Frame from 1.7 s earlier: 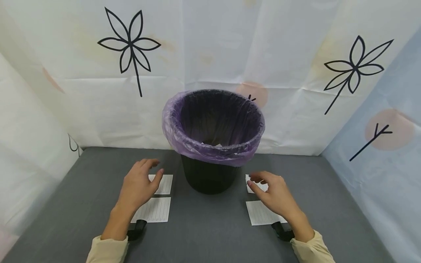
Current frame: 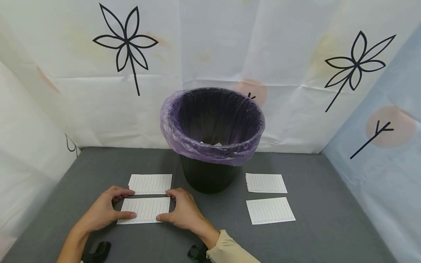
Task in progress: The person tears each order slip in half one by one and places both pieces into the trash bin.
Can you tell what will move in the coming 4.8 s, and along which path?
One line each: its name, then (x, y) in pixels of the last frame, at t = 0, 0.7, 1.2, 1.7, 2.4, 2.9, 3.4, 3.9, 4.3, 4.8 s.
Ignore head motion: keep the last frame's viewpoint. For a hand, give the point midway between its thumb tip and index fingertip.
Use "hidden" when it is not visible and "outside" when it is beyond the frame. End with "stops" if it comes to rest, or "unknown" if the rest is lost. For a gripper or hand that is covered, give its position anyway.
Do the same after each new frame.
white lined order slip: (145, 210) (147, 214) (151, 208) (163, 205) (195, 203) (213, 201) (214, 204) (213, 205) (213, 205) (212, 209)
left hand: (134, 205) (134, 209) (143, 204) (156, 200) (195, 195) (211, 196) stops
right hand: (159, 206) (162, 216) (165, 204) (172, 194) (200, 194) (213, 194) (216, 196) (214, 196) (214, 197) (213, 199)

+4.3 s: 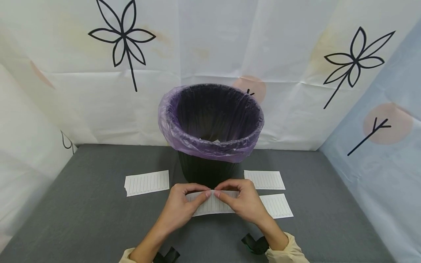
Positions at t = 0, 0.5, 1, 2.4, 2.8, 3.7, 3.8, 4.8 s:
left hand: (211, 194) (210, 194) (209, 194) (206, 189) (205, 189) (201, 187) stops

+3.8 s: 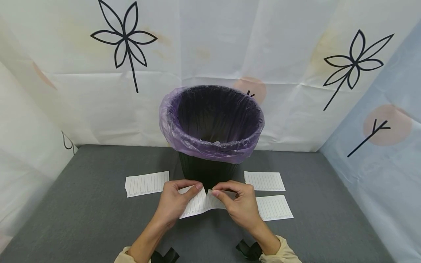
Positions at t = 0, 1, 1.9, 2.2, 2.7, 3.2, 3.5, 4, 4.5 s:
white lined order slip: (206, 202) (206, 203) (207, 204) (206, 202) (202, 200) (200, 198) (198, 196) (192, 195) (186, 191)
left hand: (201, 187) (202, 188) (205, 193) (203, 191) (200, 188) (197, 185) (195, 183) (192, 180) (186, 177)
right hand: (211, 194) (212, 191) (214, 191) (214, 191) (216, 191) (217, 190) (217, 190) (220, 188) (222, 186)

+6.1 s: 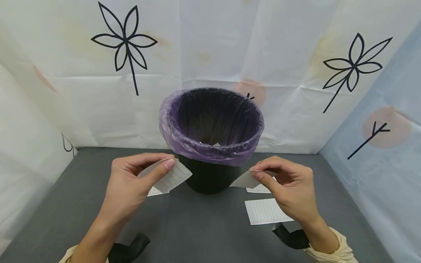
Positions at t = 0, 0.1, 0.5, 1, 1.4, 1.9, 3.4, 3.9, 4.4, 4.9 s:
white lined order slip: (171, 175) (167, 165) (167, 125) (185, 92) (196, 93) (202, 95) hidden hidden hidden hidden
torn half of lined slip: (250, 179) (255, 175) (271, 144) (263, 101) (242, 91) (229, 95) hidden hidden hidden hidden
left hand: (171, 161) (168, 148) (170, 105) (197, 71) (209, 76) (211, 76) (241, 147) (242, 195) (247, 208) (256, 214)
right hand: (255, 174) (261, 167) (277, 131) (263, 83) (236, 74) (225, 80) (252, 143) (267, 181) (268, 193) (279, 191)

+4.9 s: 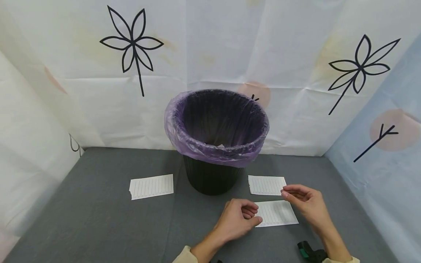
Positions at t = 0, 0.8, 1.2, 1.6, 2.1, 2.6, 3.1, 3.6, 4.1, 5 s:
white lined order slip: (274, 213) (275, 212) (274, 214) (273, 215) (273, 217) (272, 219) (272, 221) (272, 222) (270, 223) (263, 223)
right hand: (283, 193) (278, 199) (274, 201) (273, 202) (273, 202) (272, 205) (269, 210) (268, 212) (268, 215) (262, 213)

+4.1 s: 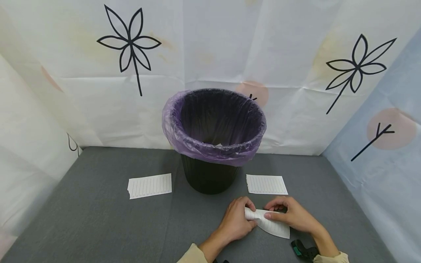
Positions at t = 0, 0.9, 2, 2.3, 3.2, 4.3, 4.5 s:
white lined order slip: (267, 221) (260, 221) (232, 206) (225, 204) (222, 205) (221, 209) (220, 209)
left hand: (254, 220) (257, 210) (228, 197) (221, 193) (221, 195) stops
right hand: (266, 214) (260, 212) (234, 198) (227, 194) (223, 196) stops

